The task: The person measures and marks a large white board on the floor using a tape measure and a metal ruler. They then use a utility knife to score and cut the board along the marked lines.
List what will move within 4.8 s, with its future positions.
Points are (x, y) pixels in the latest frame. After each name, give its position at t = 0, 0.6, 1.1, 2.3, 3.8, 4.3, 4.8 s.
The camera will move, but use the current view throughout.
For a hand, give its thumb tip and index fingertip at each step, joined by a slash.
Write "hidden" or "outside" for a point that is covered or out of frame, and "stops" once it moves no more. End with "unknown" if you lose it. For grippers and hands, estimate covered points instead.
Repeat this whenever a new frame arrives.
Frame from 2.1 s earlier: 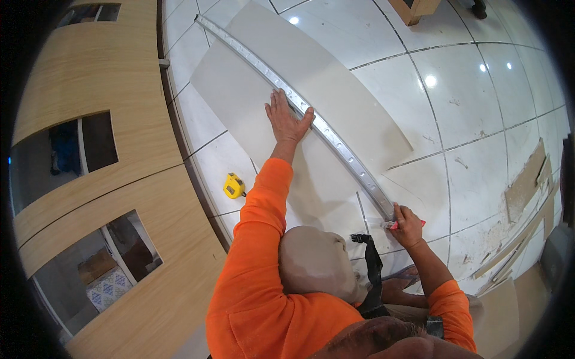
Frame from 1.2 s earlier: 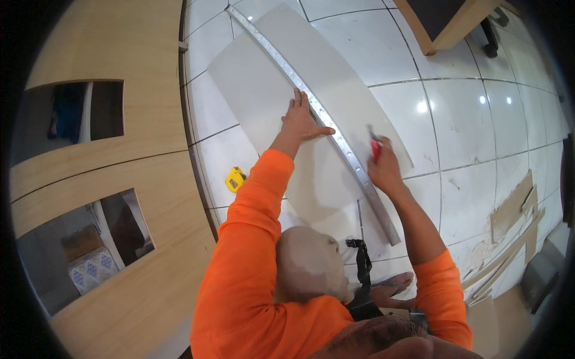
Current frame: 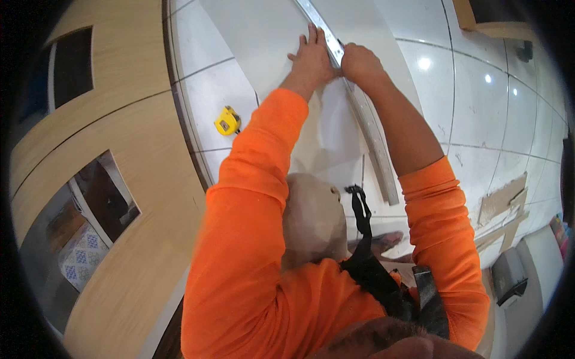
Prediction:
large white board: (310, 58) (310, 58) (310, 58) (310, 58) (307, 47) (346, 61) (346, 64)
long metal straightedge: (334, 49) (338, 60) (338, 37) (351, 65) (465, 123) stops
red utility knife: (344, 49) (398, 182) (356, 51) (400, 197) (404, 141) (406, 160) (414, 166)
left hand: (344, 74)/(320, 28) (350, 74)/(322, 27) (346, 77)/(321, 28) (347, 74)/(321, 27) (271, 93)/(239, 82) (331, 126)/(299, 98) (286, 70)/(257, 50)
right hand: (347, 62)/(350, 59) (399, 184)/(401, 180) (355, 67)/(363, 61) (400, 196)/(403, 195) (399, 140)/(413, 137) (392, 160)/(423, 161) (401, 166)/(430, 168)

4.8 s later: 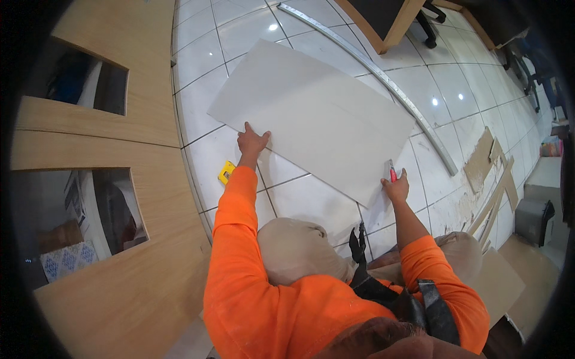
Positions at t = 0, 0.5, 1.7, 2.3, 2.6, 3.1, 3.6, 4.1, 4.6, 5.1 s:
large white board: (310, 115) (312, 117) (323, 126) (342, 143) (342, 141) (341, 146) (349, 142) stops
long metal straightedge: (385, 79) (385, 79) (385, 79) (385, 79) (385, 79) (385, 79) (376, 50) (366, 65) (364, 109) (360, 121)
red utility knife: (393, 175) (393, 172) (411, 181) (434, 172) (437, 161) (415, 94) (408, 80) (398, 116) (365, 136) (359, 221)
left hand: (267, 134)/(243, 122) (267, 137)/(233, 124) (229, 123)/(211, 119) (257, 165)/(231, 148) (267, 187)/(240, 164) (306, 162)/(306, 116) (306, 162)/(305, 117) (307, 160)/(307, 115) (345, 125)/(325, 107) (355, 127)/(340, 97)
right hand: (382, 180)/(406, 171) (383, 174)/(402, 170) (402, 180)/(413, 179) (427, 173)/(431, 179) (433, 160)/(436, 164) (417, 95)/(419, 87) (411, 83)/(412, 78) (394, 119)/(401, 116) (360, 134)/(366, 136) (351, 221)/(363, 214)

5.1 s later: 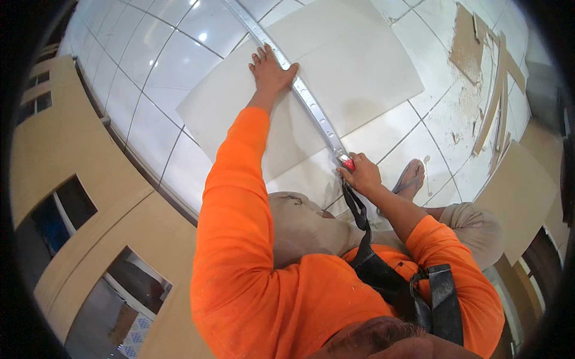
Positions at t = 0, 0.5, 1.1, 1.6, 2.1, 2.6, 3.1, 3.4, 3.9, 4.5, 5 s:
left hand: (297, 66)/(263, 44) (292, 65)/(259, 45) (292, 66)/(256, 46) (293, 66)/(257, 47) (295, 67)/(258, 46) (296, 66)/(261, 45) (295, 66)/(260, 44) (295, 67)/(260, 44) (295, 67)/(260, 45) (295, 67)/(261, 44) (296, 85)/(263, 44)

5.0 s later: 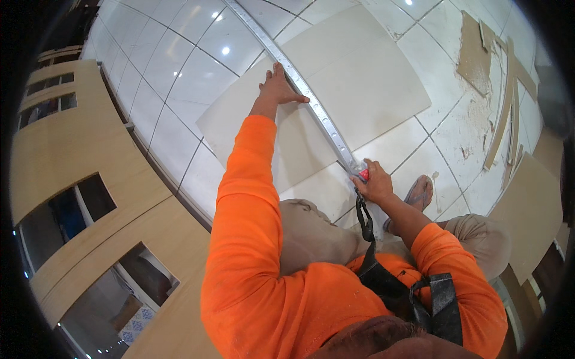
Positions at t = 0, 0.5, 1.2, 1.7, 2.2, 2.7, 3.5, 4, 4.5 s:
long metal straightedge: (296, 79) (293, 72) (289, 70) (294, 70) (290, 67) stops
red utility knife: (363, 174) (336, 85) (288, 55) (308, 80) (318, 93) (292, 51) (319, 94) (307, 74) (292, 58)
left hand: (307, 102)/(276, 63) (309, 104)/(282, 62) (311, 106)/(288, 65) stops
right hand: (356, 177)/(367, 161) (335, 88)/(336, 80) (287, 65)/(293, 52) (314, 94)/(313, 75) (326, 108)/(324, 89) (296, 62)/(297, 49) (327, 109)/(323, 89) (313, 88)/(312, 71) (290, 68)/(296, 53)

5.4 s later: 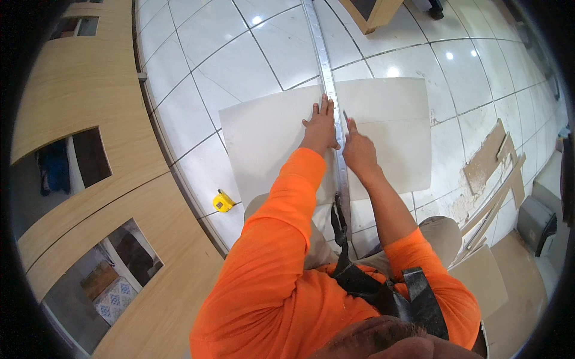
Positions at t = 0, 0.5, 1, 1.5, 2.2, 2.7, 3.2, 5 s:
large white board: (331, 141) (331, 141) (331, 141) (331, 141) (331, 141) (331, 141) (331, 141) (337, 163)
long metal straightedge: (332, 99) (334, 98) (336, 101) (334, 100) (333, 96) (334, 101) (333, 96) (427, 120)
red utility knife: (348, 121) (341, 98) (347, 140) (348, 145) (340, 97) (346, 143) (358, 154) (470, 195)
left hand: (336, 149)/(330, 101) (338, 147)/(333, 101) (339, 147)/(333, 99) (338, 150)/(332, 102) (338, 147)/(334, 100) (338, 147)/(331, 99) (328, 138)/(326, 95) (341, 119)/(318, 99)
right hand: (348, 141)/(354, 118) (339, 110)/(347, 94) (347, 156)/(352, 132) (347, 162)/(352, 139) (336, 107)/(346, 91) (346, 160)/(351, 137) (348, 163)/(362, 154) (464, 213)/(471, 206)

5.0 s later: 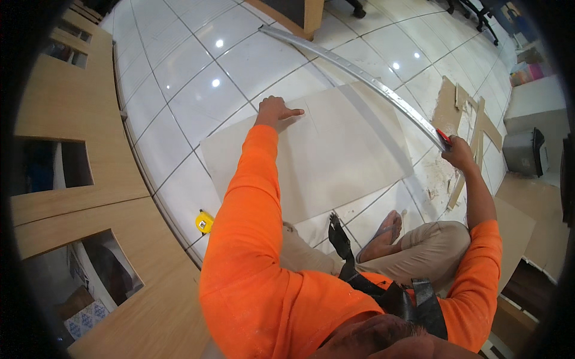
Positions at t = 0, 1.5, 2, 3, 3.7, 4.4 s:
large white board: (310, 153) (325, 128) (331, 113) (289, 115) stops
long metal straightedge: (373, 83) (372, 104) (405, 112) stops
red utility knife: (444, 137) (422, 133) (449, 80) (335, 71) (333, 59) (335, 72)
left hand: (304, 115)/(280, 108) (260, 115)/(221, 137) (304, 81)/(264, 79) (312, 61)/(300, 53) stops
right hand: (447, 155)/(451, 147) (424, 141)/(427, 135) (441, 81)/(436, 78) (331, 79)/(335, 71) (330, 72)/(341, 76) (331, 86)/(342, 87)

